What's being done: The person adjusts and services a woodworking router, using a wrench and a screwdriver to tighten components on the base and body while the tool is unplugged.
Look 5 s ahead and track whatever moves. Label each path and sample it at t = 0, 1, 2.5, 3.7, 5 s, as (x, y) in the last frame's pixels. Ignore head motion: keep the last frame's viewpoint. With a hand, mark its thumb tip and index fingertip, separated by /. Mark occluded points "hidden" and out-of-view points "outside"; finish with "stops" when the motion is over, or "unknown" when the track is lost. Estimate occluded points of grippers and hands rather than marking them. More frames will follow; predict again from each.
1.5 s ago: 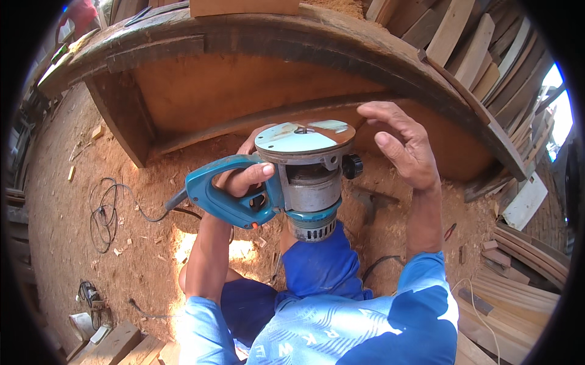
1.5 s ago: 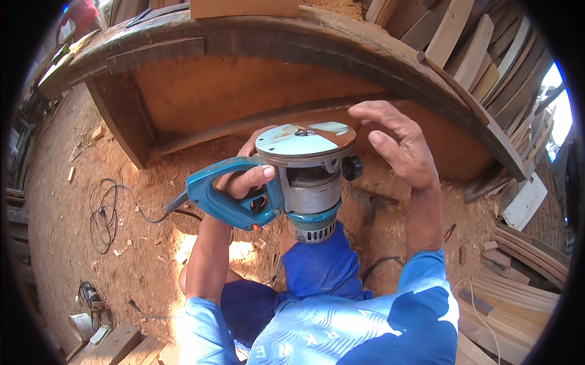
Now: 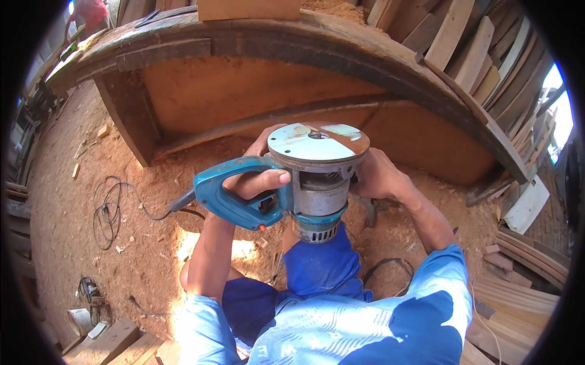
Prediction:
teal and silver router: (303, 187) (304, 184) (303, 192) (253, 208) (247, 203)
left hand: (286, 178)/(290, 128) (288, 159)/(293, 127) (209, 171)/(270, 142) (229, 180)/(224, 175) (245, 186)/(231, 176)
right hand: (351, 179)/(351, 170) (358, 175)/(350, 163) (360, 192)/(352, 168) (281, 236)/(281, 226) (297, 229)/(298, 230)

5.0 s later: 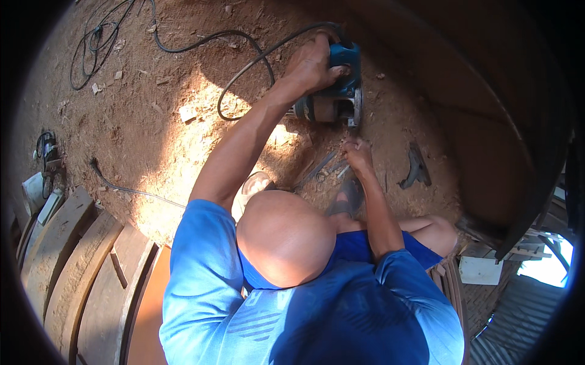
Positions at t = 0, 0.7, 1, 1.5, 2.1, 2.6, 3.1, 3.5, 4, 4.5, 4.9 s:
long steel combination wrench: (319, 168) (334, 168) (340, 168) (340, 166) (335, 153) (333, 168) (340, 156) (337, 157) (341, 153) (333, 153) (331, 151)
left hand: (343, 69)/(330, 44) (344, 114)/(348, 106) (352, 114)/(352, 106) (319, 141)/(321, 120) (339, 137)/(327, 131) (269, 119)/(265, 108) (332, 117)/(340, 106) (333, 119)/(338, 113) (290, 128)/(283, 115) (329, 138)/(329, 112) (333, 155)/(338, 153)
right hand: (344, 144)/(342, 144) (326, 160)/(332, 163) (337, 163)/(339, 168) (341, 172)/(342, 162) (332, 161)/(329, 158) (332, 170)/(328, 173) (338, 151)/(335, 146) (336, 154)/(332, 149) (339, 151)/(331, 151) (336, 132)/(328, 131) (345, 161)/(351, 163)

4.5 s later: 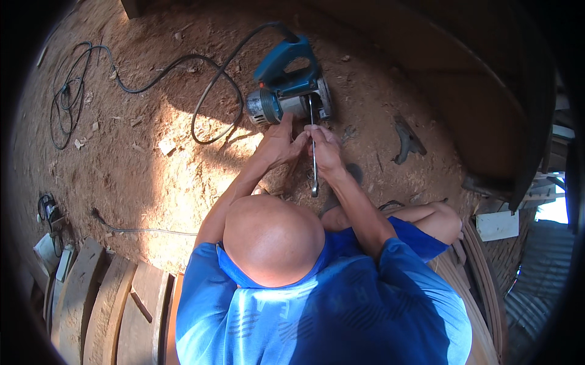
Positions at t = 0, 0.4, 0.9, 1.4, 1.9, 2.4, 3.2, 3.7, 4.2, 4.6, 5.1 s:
long steel combination wrench: (314, 148) (312, 146) (309, 141) (315, 138) (316, 138) (319, 136) hidden hidden hidden (313, 138) (321, 138)
steel combination wrench: (345, 137) (345, 137) (329, 147) (336, 165) (330, 136) (322, 142) (317, 164) stops
left hand: (307, 134)/(301, 108) (315, 149)/(321, 146) (312, 151)/(316, 147) (316, 150)/(322, 140) (320, 151)/(317, 135) (321, 152)/(324, 133) (310, 114)/(311, 102) (310, 109)/(312, 99) (313, 123)/(312, 110) (319, 138)/(315, 131) (323, 138)/(324, 142)
right hand: (313, 125)/(305, 127) (332, 151)/(339, 151) (327, 151)/(334, 153) (338, 158)/(334, 162) (328, 140)/(326, 141) (319, 143)/(313, 139) (345, 117)/(346, 110) (335, 91)/(333, 87) (337, 88)/(333, 86) (336, 88)/(332, 85) (334, 150)/(339, 152)

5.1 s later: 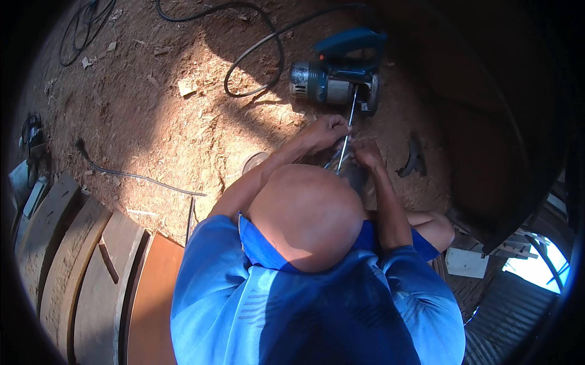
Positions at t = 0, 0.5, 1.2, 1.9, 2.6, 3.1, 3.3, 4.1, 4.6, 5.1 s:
long steel combination wrench: (348, 130) (342, 124) (348, 124) (342, 127) (342, 126) (343, 128) (343, 128) (343, 107) (341, 96) (339, 95)
steel combination wrench: (335, 156) (354, 149) (372, 162) (347, 139) (349, 139) (351, 107) (358, 140) (343, 161) (353, 139) (353, 129)
left hand: (351, 130)/(349, 134) (342, 129)/(338, 128) (351, 126)/(349, 131) (348, 111)/(349, 123) (349, 104)/(351, 119) (346, 123)/(343, 129) (347, 122)/(344, 129) (350, 87)/(352, 101) (348, 79)/(351, 97) (346, 78)/(351, 96)
right hand: (350, 145)/(352, 149) (352, 155)/(349, 151) (380, 161)/(376, 148) (349, 125)/(357, 126) (346, 125)/(351, 127) (354, 97)/(357, 96) (353, 136)/(358, 135) (348, 168)/(341, 161) (351, 145)/(345, 148) (347, 131)/(341, 136)

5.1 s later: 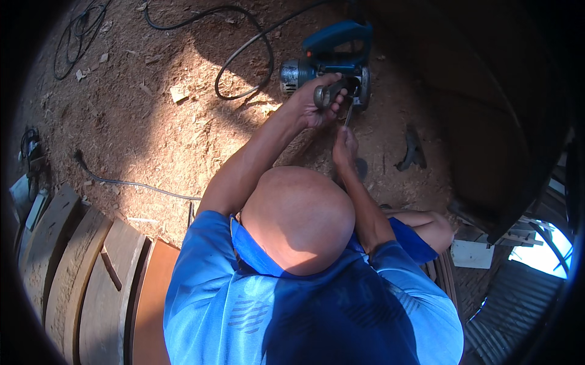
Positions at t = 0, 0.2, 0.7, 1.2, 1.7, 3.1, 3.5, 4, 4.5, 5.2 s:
teal and silver router: (331, 68) (331, 68) (331, 68) (331, 68) (331, 68) (341, 67) (342, 59) (322, 55) (310, 64) (301, 83)
long steel combination wrench: (331, 91) (332, 93) (334, 125) (337, 91) (337, 123) (335, 117) (335, 117) (335, 117) (335, 117) (333, 122)
steel combination wrench: (347, 125) (346, 124) (349, 129) (348, 122) (350, 130) (368, 114) (371, 106) (359, 116) (363, 112) (371, 116)
left hand: (337, 73)/(343, 91) (339, 74)/(345, 92) (342, 101)/(345, 113) (342, 74)/(348, 87) (344, 121)/(345, 126) (341, 57)/(337, 36) (336, 48)/(331, 32) (317, 52)/(312, 36) (310, 43)/(294, 30) (302, 36)/(278, 30)
right hand: (342, 128)/(337, 133) (343, 124)/(339, 128) (347, 130)/(339, 136) (345, 124)/(337, 121) (349, 131)/(342, 127) (350, 128)/(355, 130) (346, 122)/(356, 124) (345, 122)/(351, 129) (350, 114)/(356, 120) (328, 110)/(324, 107)

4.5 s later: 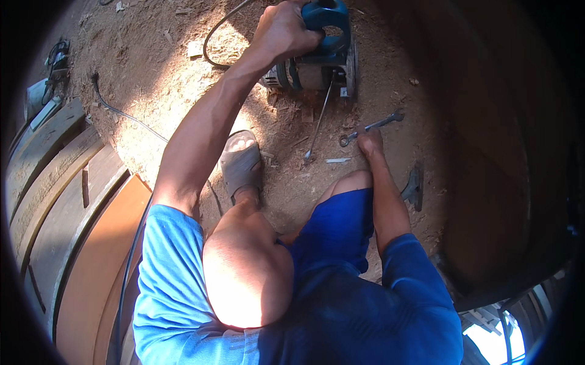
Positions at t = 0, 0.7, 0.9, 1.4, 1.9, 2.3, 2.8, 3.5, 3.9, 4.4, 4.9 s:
teal and silver router: (313, 57) (297, 73) (295, 74) (289, 70) stops
long steel combination wrench: (321, 117) (324, 125) (329, 124) (315, 136) (281, 145) (268, 134) (266, 118) (268, 126) stops
steel combination wrench: (371, 128) (369, 133) (369, 133) (380, 123) (376, 122) (359, 129) (339, 115) (338, 110) (345, 103) (342, 119) (340, 115)
left hand: (322, 36)/(313, 19) (313, 26)/(294, 16) (305, 40)/(288, 12) (331, 137)/(337, 128) (309, 115)/(323, 119) (295, 90)/(313, 108) (289, 73)/(311, 97) (291, 83)/(308, 100) (298, 87)/(312, 104) stops
right hand: (359, 125)/(364, 134) (331, 112)/(329, 108) (339, 113)/(339, 107) (367, 115)/(373, 110) (361, 119)/(359, 119) (362, 139)/(357, 137) (343, 115)/(335, 112) (342, 108)/(332, 105) (347, 102)/(341, 100) (346, 123)/(341, 122) (343, 108)/(336, 103)

